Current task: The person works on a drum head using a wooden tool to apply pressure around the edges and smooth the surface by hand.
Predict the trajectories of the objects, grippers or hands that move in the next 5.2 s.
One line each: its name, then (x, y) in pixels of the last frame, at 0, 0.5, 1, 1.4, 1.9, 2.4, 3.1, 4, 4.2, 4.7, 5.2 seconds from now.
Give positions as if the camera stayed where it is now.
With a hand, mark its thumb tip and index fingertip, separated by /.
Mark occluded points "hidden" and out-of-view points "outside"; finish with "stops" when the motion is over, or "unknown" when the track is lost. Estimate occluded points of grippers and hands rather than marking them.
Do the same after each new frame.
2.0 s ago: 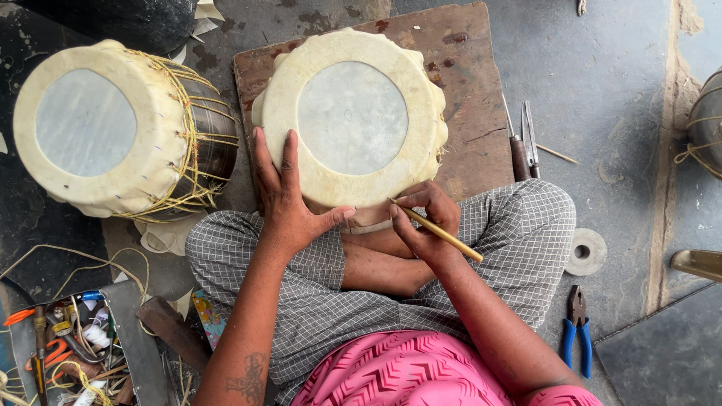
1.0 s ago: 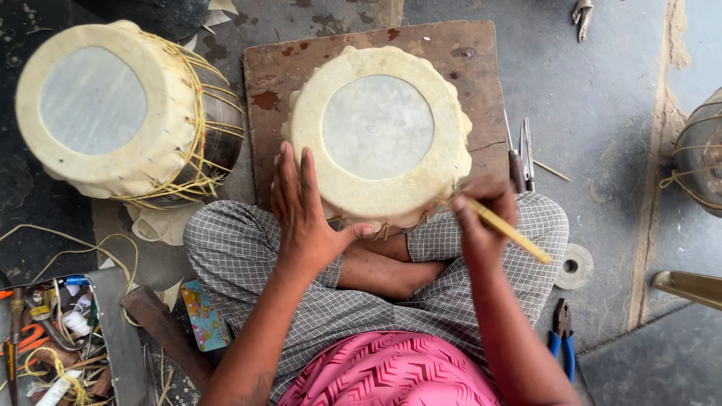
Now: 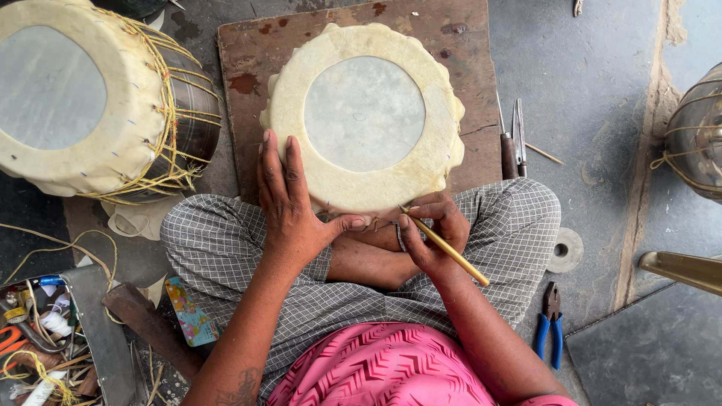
steel drum with pale hide head and yellow lacing: (363, 120) (363, 118) (362, 119) (363, 118) (364, 117) (357, 122) (353, 129) (343, 127) (354, 127) (343, 129) (360, 147)
thin wooden-handled pointed tool: (448, 249) (448, 248) (450, 246) (487, 220) (484, 219) (501, 175) (451, 246) (495, 162) (543, 129) hidden hidden
left hand: (366, 226)/(291, 140) (367, 226)/(291, 141) (366, 225)/(291, 140) (367, 224)/(291, 139) (368, 224)/(292, 138) (368, 228)/(302, 164) (365, 231)/(304, 166) (392, 253)/(331, 195) (368, 248)/(323, 194) (310, 212)/(244, 135) (293, 200)/(245, 162)
right hand: (403, 215)/(415, 213) (402, 213)/(415, 213) (402, 213)/(416, 213) (440, 193)/(453, 191) (433, 191)/(446, 190) (460, 155)/(468, 153) (403, 213)/(417, 213) (450, 147)/(457, 144) (501, 104)/(503, 106) (451, 152)/(455, 152) (472, 154)/(495, 133)

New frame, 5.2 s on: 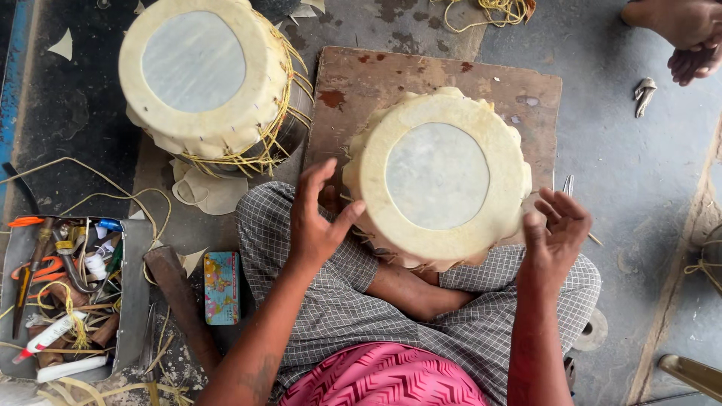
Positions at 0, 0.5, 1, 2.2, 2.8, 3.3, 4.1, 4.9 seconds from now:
steel drum with pale hide head and yellow lacing: (438, 178) (440, 178) (443, 179) (442, 174) (440, 173) (439, 171) (439, 165) (436, 164)
left hand: (364, 207)/(333, 163) (371, 183)/(352, 135) (371, 189)/(354, 142) (426, 265)/(387, 165) (427, 263)/(388, 165) (423, 259)/(382, 162) (429, 257)/(382, 164) (426, 254)/(382, 163)
right hand: (531, 212)/(553, 200) (499, 224)/(542, 201) (506, 217)/(543, 194) (442, 268)/(503, 194) (452, 259)/(514, 191) (485, 197)/(501, 187) (445, 261)/(460, 258) (437, 257)/(448, 260)

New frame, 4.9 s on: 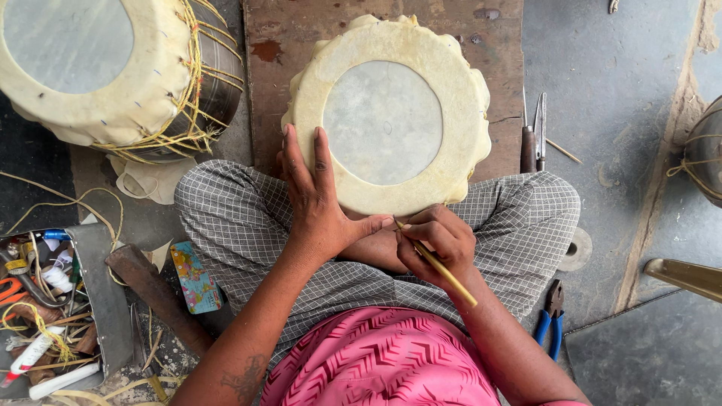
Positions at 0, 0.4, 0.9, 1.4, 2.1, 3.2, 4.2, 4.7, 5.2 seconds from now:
steel drum with pale hide head and yellow lacing: (385, 121) (387, 117) (390, 113) stops
thin wooden-handled pointed tool: (439, 267) (491, 244) (501, 228) (499, 227) (495, 223) (524, 189) (472, 252) stops
left hand: (391, 223)/(318, 131) (381, 221)/(315, 116) (370, 221)/(319, 104) (368, 221)/(322, 101) (366, 222)/(320, 99) (364, 222)/(319, 98) (383, 218)/(324, 111) stops
right hand: (400, 228)/(411, 231) (437, 219)/(452, 215) (454, 198)/(465, 197) (450, 197)/(462, 197) (446, 196)/(459, 194) (477, 164)/(484, 163) (426, 216)/(440, 213) (425, 211)/(441, 209) (423, 211)/(437, 208)

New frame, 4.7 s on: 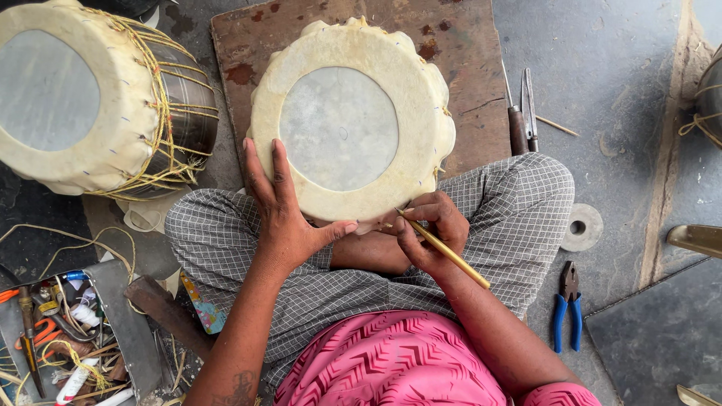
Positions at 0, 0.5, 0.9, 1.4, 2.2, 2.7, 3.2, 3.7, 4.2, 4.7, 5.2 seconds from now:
thin wooden-handled pointed tool: (447, 251) (447, 249) (485, 199) (532, 156) (446, 238) (444, 236) (465, 230) (482, 211) (483, 210) (504, 184) (454, 223)
left hand: (358, 231)/(274, 143) (357, 231)/(274, 143) (376, 230)/(284, 156) (372, 241)/(287, 180) (364, 219)/(275, 144) (364, 218)/(275, 145) (364, 220)/(275, 145) (365, 220)/(276, 144) (365, 221)/(276, 145) (374, 224)/(297, 179) (368, 217)/(306, 181)
right hand: (399, 218)/(413, 214) (398, 218)/(410, 214) (434, 178)/(444, 174) (471, 127)/(488, 125) (399, 206)/(414, 206) (397, 205)/(411, 205) (410, 200)/(422, 202) (431, 183)/(447, 181) (428, 183)/(444, 183) (450, 163)/(464, 159) (402, 197)/(417, 194)

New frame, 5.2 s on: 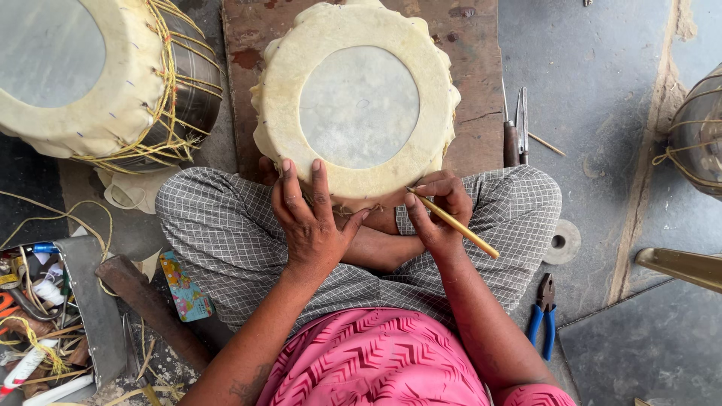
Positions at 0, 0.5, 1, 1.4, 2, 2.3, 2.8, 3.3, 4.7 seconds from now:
steel drum with pale hide head and yellow lacing: (357, 106) (360, 105) (350, 106) (347, 112) (240, 127) outside outside outside hidden
thin wooden-handled pointed tool: (456, 224) (455, 221) (499, 211) (523, 163) (540, 81) outside outside outside outside
steel drum with smooth cream head and sparse lacing: (697, 132) (697, 132) (697, 132) (697, 132) hidden hidden hidden hidden outside
left hand: (368, 212)/(317, 167) (369, 210)/(317, 165) (362, 214)/(312, 163) (280, 125)/(243, 97) (187, 86)/(207, 60) outside outside outside (625, 119)/(597, 93)
right hand: (408, 195)/(422, 194) (408, 193)/(422, 192) (450, 179)/(463, 177) (503, 129)/(500, 119) (471, 58)/(453, 52) outside outside outside outside

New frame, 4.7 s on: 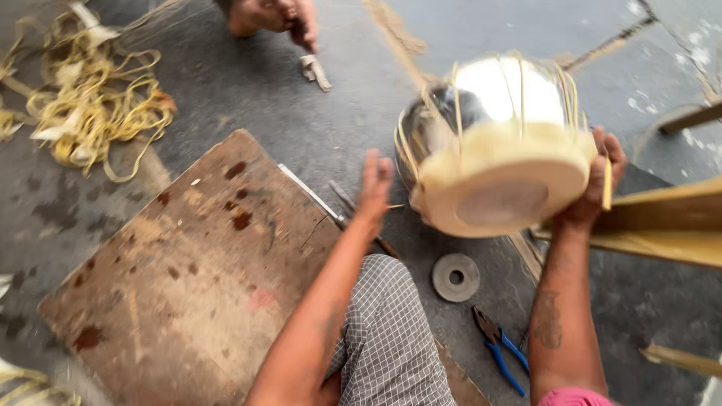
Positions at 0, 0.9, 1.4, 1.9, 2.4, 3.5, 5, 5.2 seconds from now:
thin wooden-handled pointed tool: (607, 184) (337, 235) (307, 248) outside outside (318, 195) hidden hidden
steel drum with smooth cream head and sparse lacing: (502, 152) (202, 355) (133, 389) outside outside outside outside outside
left hand: (390, 173)/(375, 152) (115, 381)/(136, 352) (118, 381)/(86, 361) outside outside/(178, 394) outside (142, 382)/(108, 330) (149, 391)/(130, 341)
right hand: (600, 164)/(607, 141) (302, 230)/(298, 228) (271, 243)/(277, 215) outside/(257, 380) (243, 400)/(253, 389) (310, 224)/(327, 219) (218, 372)/(180, 352) (216, 353)/(186, 302)

